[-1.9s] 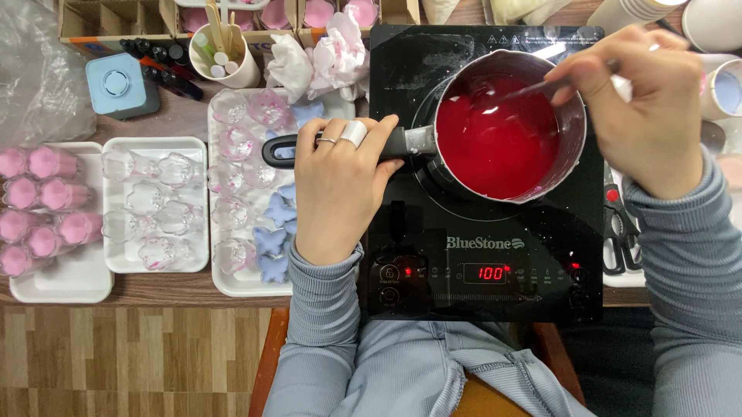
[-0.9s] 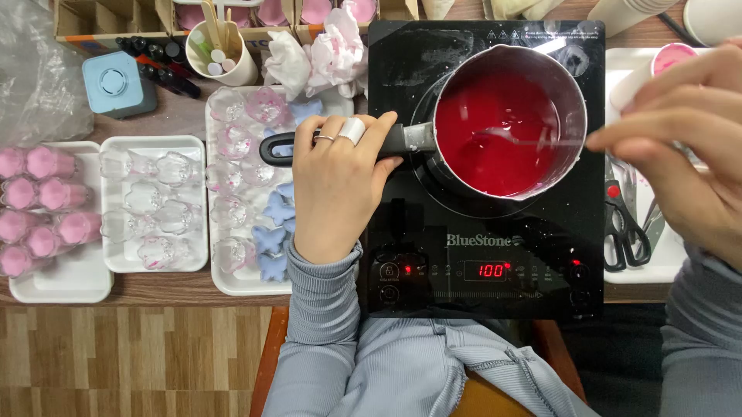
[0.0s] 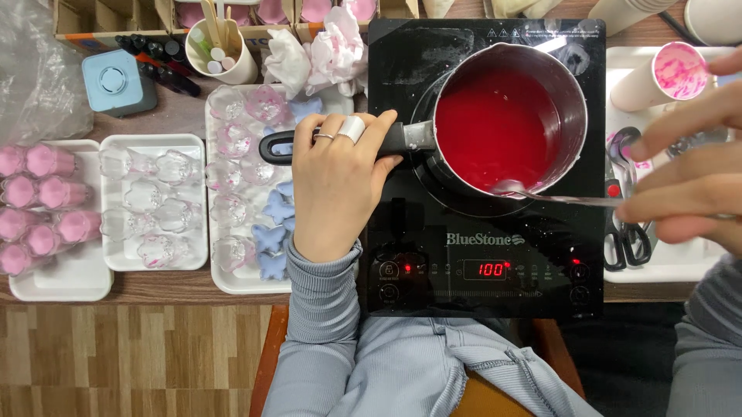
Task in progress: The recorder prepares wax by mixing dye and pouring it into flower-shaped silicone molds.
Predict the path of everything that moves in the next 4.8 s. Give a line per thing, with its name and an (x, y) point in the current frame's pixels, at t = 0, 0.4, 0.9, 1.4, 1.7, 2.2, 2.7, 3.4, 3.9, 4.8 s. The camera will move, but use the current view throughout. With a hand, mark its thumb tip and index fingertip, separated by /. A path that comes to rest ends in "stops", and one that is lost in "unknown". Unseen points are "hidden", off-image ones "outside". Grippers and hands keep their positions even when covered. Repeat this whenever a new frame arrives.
long metal spoon: (568, 199) (520, 142) (556, 186) (537, 172) (513, 111) (516, 156) (571, 127) (546, 67) (530, 79) (541, 78)
left hand: (398, 157)/(389, 111) (397, 157)/(388, 111) (397, 155)/(388, 111) (398, 157)/(388, 110) (398, 155)/(389, 109) (398, 155)/(389, 108) (397, 153)/(388, 106) (397, 156)/(388, 110) (389, 149)/(386, 108) (386, 138)/(388, 98)
right hand: (663, 231)/(631, 217) (598, 163)/(585, 147) (628, 204)/(609, 187) (612, 175)/(596, 169) (573, 106)/(565, 98) (563, 163)/(560, 147) (614, 83)/(612, 99) (588, 25)/(567, 32) (575, 33)/(565, 25) (589, 51)/(589, 24)

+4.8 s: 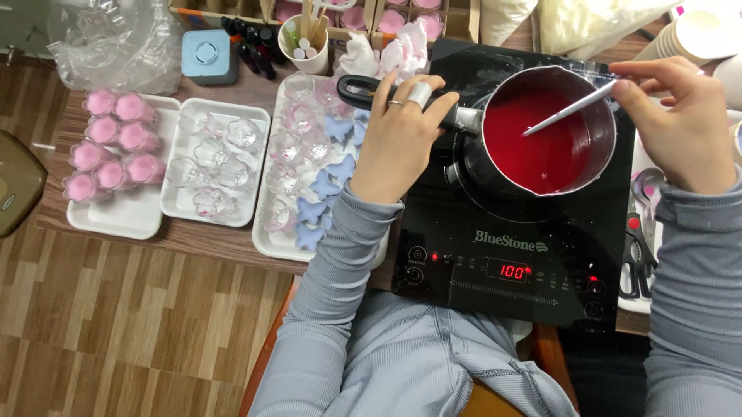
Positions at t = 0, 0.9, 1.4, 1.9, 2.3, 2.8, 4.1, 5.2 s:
long metal spoon: (573, 108) (591, 106) (591, 106) (591, 106) hidden hidden hidden hidden
white tray of pink flower molds: (121, 167) (121, 167) (121, 167) (121, 167) (121, 167) (121, 167) (140, 161) (141, 169)
left hand: (442, 129)/(453, 92) (462, 177)/(473, 135) (381, 170)/(376, 125) (241, 169)/(208, 145) (195, 195)/(163, 183) (184, 193)/(143, 188) (144, 220)/(126, 226) (136, 233)/(109, 231)
right hand: (617, 85)/(618, 66) (520, 194)/(514, 152) (463, 220)/(443, 174) (345, 221)/(303, 185) (251, 186)/(222, 162) (215, 165)/(191, 138) (252, 85)/(246, 78) (215, 88)/(214, 83)

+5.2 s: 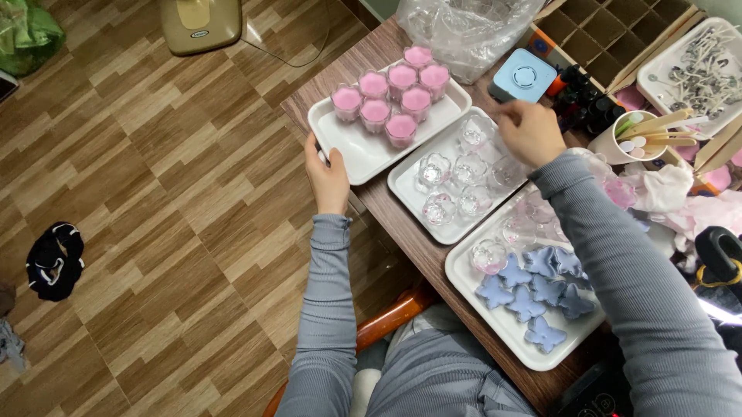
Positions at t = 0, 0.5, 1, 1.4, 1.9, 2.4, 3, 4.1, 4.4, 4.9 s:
white tray of pink flower molds: (388, 116) (391, 126) (405, 117) (453, 127) (494, 131) (492, 130) (488, 142) (484, 168) (477, 170) (455, 176)
white tray of empty clear molds: (458, 175) (458, 175) (458, 175) (458, 175) (458, 175) (444, 209) (379, 130) (393, 105) stops
flower mold with pink wax: (401, 129) (403, 136) (418, 138) (472, 157) (512, 164) (514, 163) (511, 172) (499, 194) (491, 195) (472, 195)
left hand: (334, 151)/(316, 130) (335, 155)/(317, 135) (339, 155)/(319, 132) (382, 163)/(357, 134) (380, 151)/(378, 131) (398, 165)/(387, 168) (328, 126)/(321, 125) (414, 193)/(392, 163) (408, 195)/(390, 165) (399, 196)/(380, 169)
right hand: (503, 120)/(500, 113) (459, 107)/(462, 89) (487, 109)/(487, 83) (537, 113)/(546, 106) (584, 124)/(595, 116) (579, 127)/(590, 118) (570, 130)/(580, 122) (553, 150)/(565, 140) (542, 149)/(553, 139) (518, 152)/(532, 146)

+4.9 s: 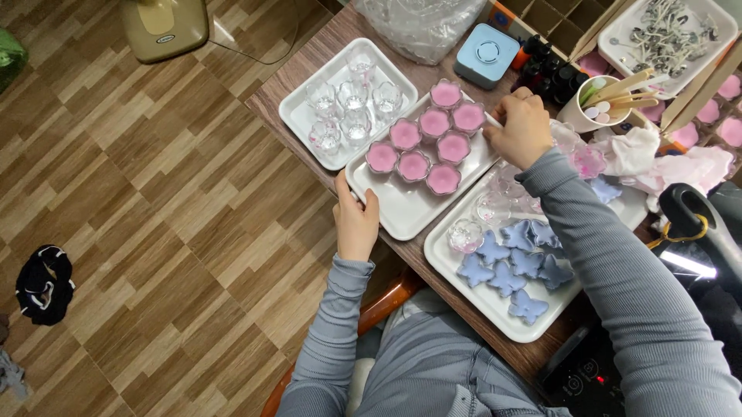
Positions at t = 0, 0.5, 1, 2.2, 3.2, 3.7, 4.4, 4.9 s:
white tray of pink flower molds: (423, 162) (425, 163) (435, 147) stops
flower mold with pink wax: (443, 180) (446, 179) (445, 179) (478, 177) (677, 310) (695, 322) (676, 307) (676, 310)
left hand: (368, 190)/(347, 166) (376, 185)/(350, 169) (394, 190)/(365, 151) (482, 210)/(477, 152) (706, 345)/(725, 290) (723, 358)/outside (701, 339)/(721, 288) (703, 340)/(723, 292)
right hand: (485, 129)/(498, 121) (489, 130)/(501, 123) (477, 161)/(488, 129) (463, 195)/(497, 160) outside outside outside outside

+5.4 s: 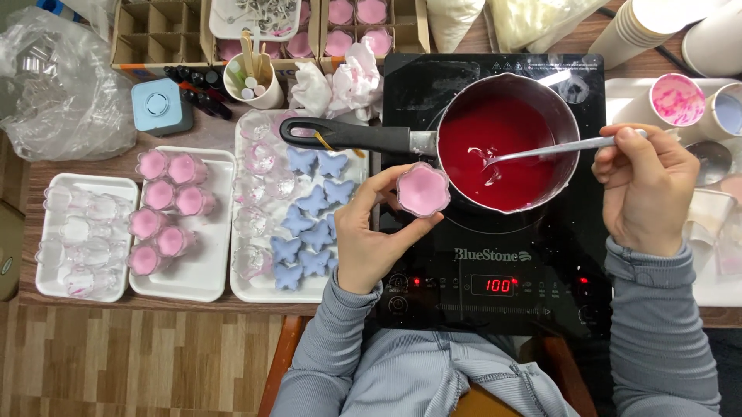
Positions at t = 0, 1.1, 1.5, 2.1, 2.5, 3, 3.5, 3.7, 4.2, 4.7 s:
long metal spoon: (554, 148) (613, 112) (593, 125) (592, 178) (612, 118) (572, 144) (562, 143) (584, 121) (596, 115) (591, 142)
flower mold with pink wax: (422, 190) (469, 166) (484, 159) (475, 157) (473, 156) (457, 159) (456, 159) (461, 154) (485, 155) (489, 151)
left hand: (435, 216)/(408, 167) (476, 195)/(450, 142) (490, 187)/(465, 133) (480, 186)/(457, 132) (477, 187)/(454, 134) (462, 187)/(436, 133) (467, 186)/(437, 133) (471, 184)/(442, 133) (492, 186)/(465, 134) (494, 185)/(471, 131)
right hand: (627, 135)/(611, 137) (738, 120)/(717, 126) (737, 124)/(706, 135) (740, 216)/(707, 222) (741, 139)/(704, 156) (652, 132)/(637, 143) (633, 135)/(623, 143) (688, 126)/(676, 133) (731, 112)/(702, 117) (725, 165)/(698, 179)

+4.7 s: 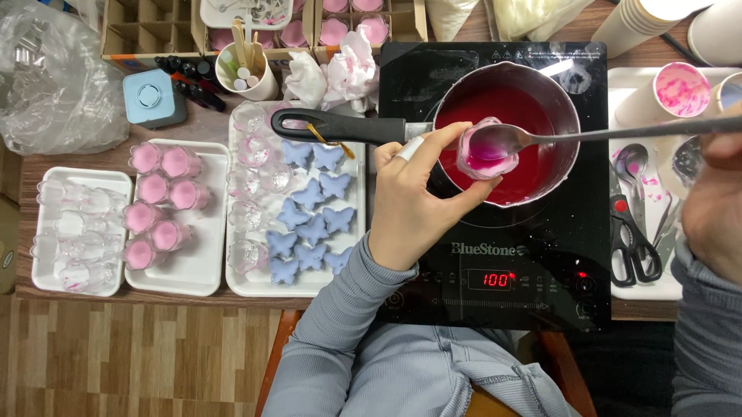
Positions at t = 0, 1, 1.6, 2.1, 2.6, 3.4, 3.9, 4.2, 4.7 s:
long metal spoon: (597, 136) (604, 138) (616, 115) (584, 140) (562, 143) (593, 111) (606, 107) (613, 105) (626, 101)
flower mold with pink wax: (487, 151) (486, 155) (473, 151) (464, 150) (457, 145) (484, 146) (480, 146) stops
left hand: (493, 186)/(468, 130) (494, 193)/(465, 137) (483, 190)/(454, 136) (472, 181)/(446, 130) (472, 179)/(439, 125) (495, 178)/(465, 126) (490, 179)/(462, 127) (486, 176)/(459, 124) (486, 184)/(457, 131)
right hand: (739, 160)/(709, 174) outside/(714, 166) (736, 134)/(703, 156) (661, 134)/(650, 137) (631, 133)/(620, 141) (730, 111)/(704, 107) unknown

